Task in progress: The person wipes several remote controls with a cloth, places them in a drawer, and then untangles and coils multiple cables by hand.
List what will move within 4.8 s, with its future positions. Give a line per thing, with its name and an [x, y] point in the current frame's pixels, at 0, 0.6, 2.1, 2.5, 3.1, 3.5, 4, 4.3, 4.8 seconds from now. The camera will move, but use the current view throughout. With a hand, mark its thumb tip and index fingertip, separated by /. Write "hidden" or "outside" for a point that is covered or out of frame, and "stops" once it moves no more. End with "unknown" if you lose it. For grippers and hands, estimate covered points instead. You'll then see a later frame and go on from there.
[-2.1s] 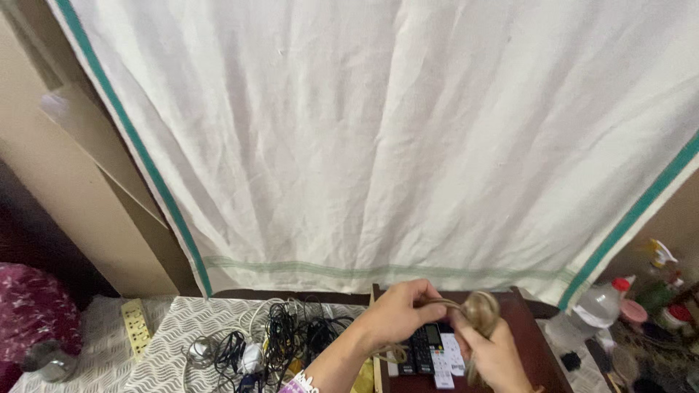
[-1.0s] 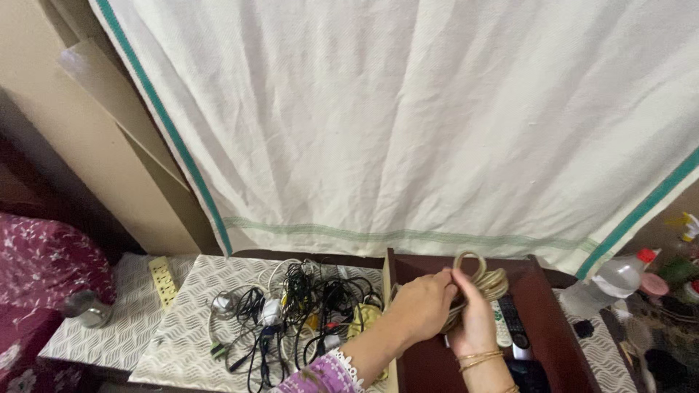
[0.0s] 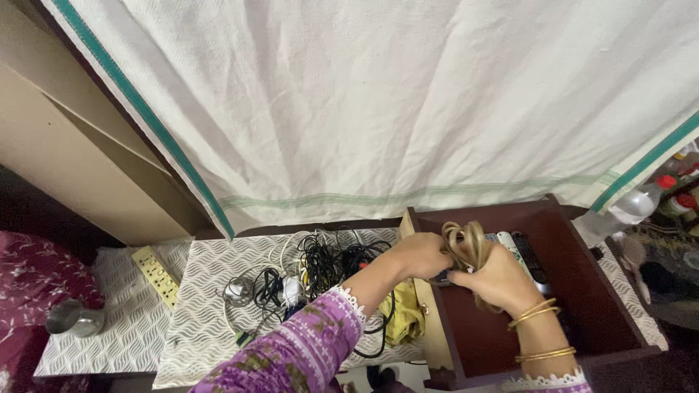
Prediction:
beige cable with red plug: [467, 253] [493, 244] [532, 254] [501, 248] [503, 242] [487, 256] [494, 246] [551, 237] [515, 268]
left hand: [452, 261]/[445, 262] [424, 271]/[416, 251] [478, 211]/[481, 228] [477, 210]/[489, 212] [492, 206]/[463, 199] [496, 216]/[473, 214] [469, 212]/[483, 242] [471, 290]/[463, 300] [468, 268]/[479, 264]
right hand: [454, 274]/[457, 261] [475, 254]/[487, 252] [503, 241]/[501, 245] [466, 242]/[470, 233] [475, 233]/[475, 220] [457, 255]/[460, 233] [472, 231]/[467, 233] [517, 219]/[516, 235] [478, 277]/[481, 270]

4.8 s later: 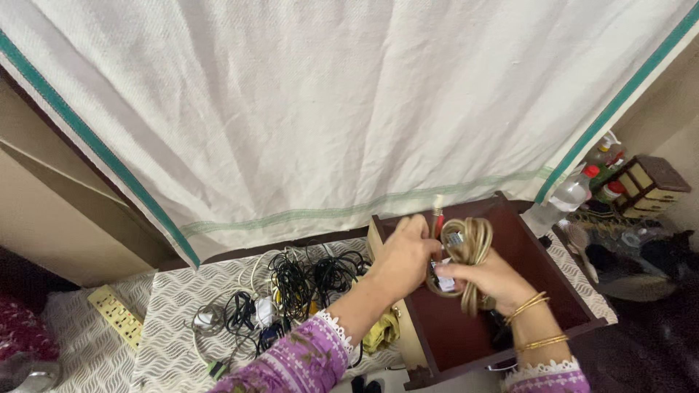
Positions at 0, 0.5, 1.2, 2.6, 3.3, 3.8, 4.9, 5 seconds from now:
beige cable with red plug: [470, 257] [463, 253] [420, 241] [346, 244] [360, 244] [350, 240] [401, 258] [405, 259]
left hand: [429, 261]/[438, 256] [445, 261]/[434, 235] [440, 249]/[427, 245] [361, 248]/[356, 251] [376, 251]/[372, 254] [363, 241]/[362, 247] [392, 284]/[391, 268] [399, 281]/[394, 265]
right hand: [439, 269]/[442, 262] [442, 257]/[441, 242] [404, 281]/[407, 252] [366, 276]/[364, 273] [364, 282]/[368, 275] [377, 248]/[373, 245] [382, 290]/[385, 248] [387, 288]/[391, 250]

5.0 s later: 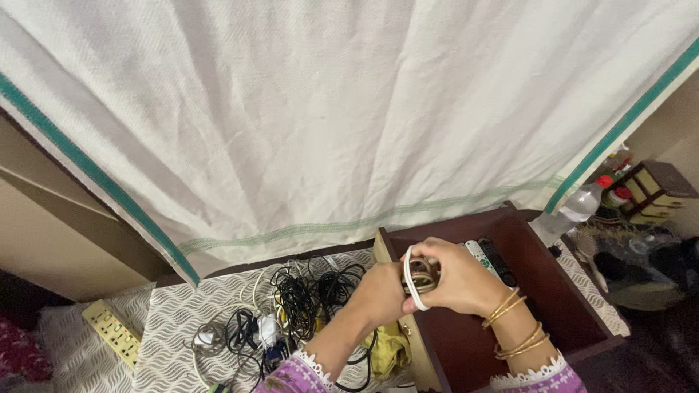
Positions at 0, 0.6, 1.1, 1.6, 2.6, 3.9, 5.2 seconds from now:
beige cable with red plug: [421, 275] [448, 276] [470, 244] [452, 248] [480, 246] [487, 246] [519, 271]
white elastic band: [410, 279] [441, 293] [455, 262] [461, 252] [530, 239] [466, 244] [505, 266]
left hand: [414, 299]/[408, 281] [452, 289]/[443, 276] [472, 269]/[462, 250] [447, 233]/[454, 230] [483, 228]/[481, 247] [462, 239]/[462, 246] [515, 296]/[497, 270]
right hand: [405, 311]/[408, 268] [441, 306]/[437, 246] [468, 263]/[465, 235] [486, 274]/[487, 282] [521, 235]/[503, 202] [473, 258]/[484, 231] [507, 265]/[504, 259]

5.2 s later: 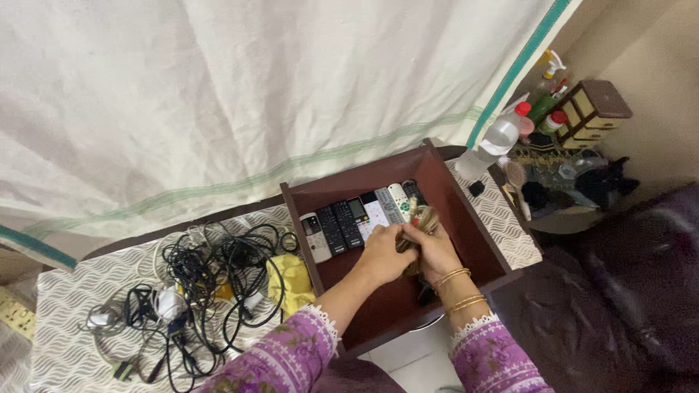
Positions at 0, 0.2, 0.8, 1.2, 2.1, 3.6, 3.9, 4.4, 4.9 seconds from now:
beige cable with red plug: [421, 229] [421, 227] [423, 238] [415, 229] [423, 226] [401, 251] stops
white elastic band: [409, 224] [417, 225] [419, 238] [412, 230] [418, 230] hidden hidden [409, 250] [409, 250]
left hand: [415, 257]/[402, 230] [417, 258]/[405, 223] [407, 256]/[410, 230] [400, 248]/[405, 222] [400, 244]/[411, 226] [394, 204]/[394, 197] [365, 210]/[365, 205] [273, 236]/[274, 234] [203, 264]/[181, 236]
right hand: [409, 224]/[410, 217] [421, 219]/[417, 218] [423, 234]/[433, 230] [414, 230]/[430, 222] [424, 233]/[425, 219] [399, 198]/[398, 197] [373, 204]/[371, 203] [278, 232]/[279, 231] [215, 261]/[217, 257]

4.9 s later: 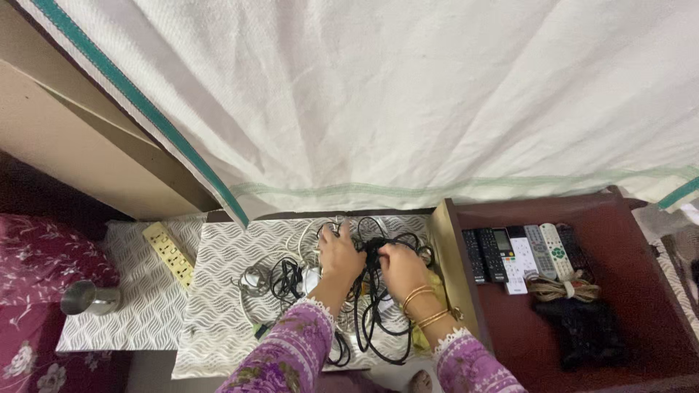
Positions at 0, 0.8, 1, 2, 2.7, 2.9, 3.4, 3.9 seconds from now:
thin black cable with yellow plugs: [341, 242] [371, 202] [404, 213] [504, 186] [480, 198] [468, 199] [475, 204] [463, 213]
left hand: [362, 255]/[347, 222] [374, 201]/[357, 187] [400, 191]/[380, 180] [409, 206]/[409, 199] [458, 231]/[453, 217] [439, 212]/[434, 205] [458, 198]/[460, 213] [450, 224]/[453, 209]
right hand: [383, 257]/[382, 253] [382, 249]/[403, 215] [390, 248]/[424, 200] [538, 204]/[522, 203] [505, 207]/[494, 219] [503, 208]/[496, 226] [485, 235]/[481, 207] [465, 231]/[466, 221]

